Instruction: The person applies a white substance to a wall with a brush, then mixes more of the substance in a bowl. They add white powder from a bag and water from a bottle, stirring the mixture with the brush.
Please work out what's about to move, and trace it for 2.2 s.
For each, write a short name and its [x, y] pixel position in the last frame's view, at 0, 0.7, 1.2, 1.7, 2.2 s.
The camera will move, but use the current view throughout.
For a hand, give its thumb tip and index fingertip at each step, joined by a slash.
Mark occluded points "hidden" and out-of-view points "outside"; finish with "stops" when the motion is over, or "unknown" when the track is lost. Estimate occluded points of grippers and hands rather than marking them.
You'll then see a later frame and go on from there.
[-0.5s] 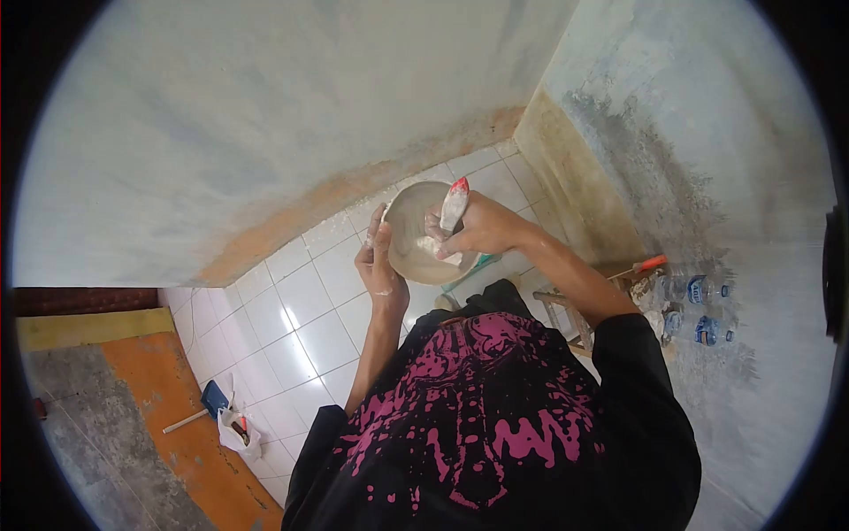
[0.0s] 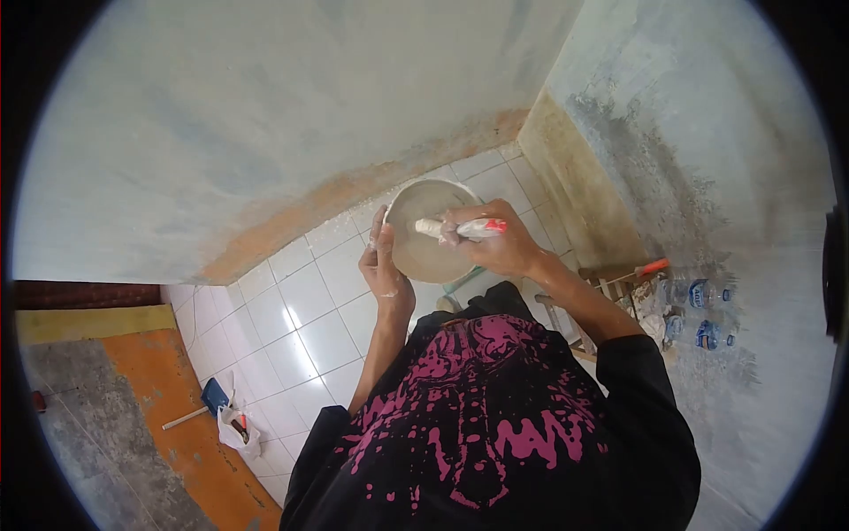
brush with red-tipped handle: [462, 228] [473, 231] [464, 255] [456, 236] hidden
left hand: [384, 226]/[390, 209] [393, 227]/[394, 212] [395, 229]/[409, 224] [399, 239]/[417, 240] unknown
right hand: [446, 242]/[452, 236] [468, 236]/[466, 232] [460, 262]/[443, 253] [460, 243]/[451, 223] unknown

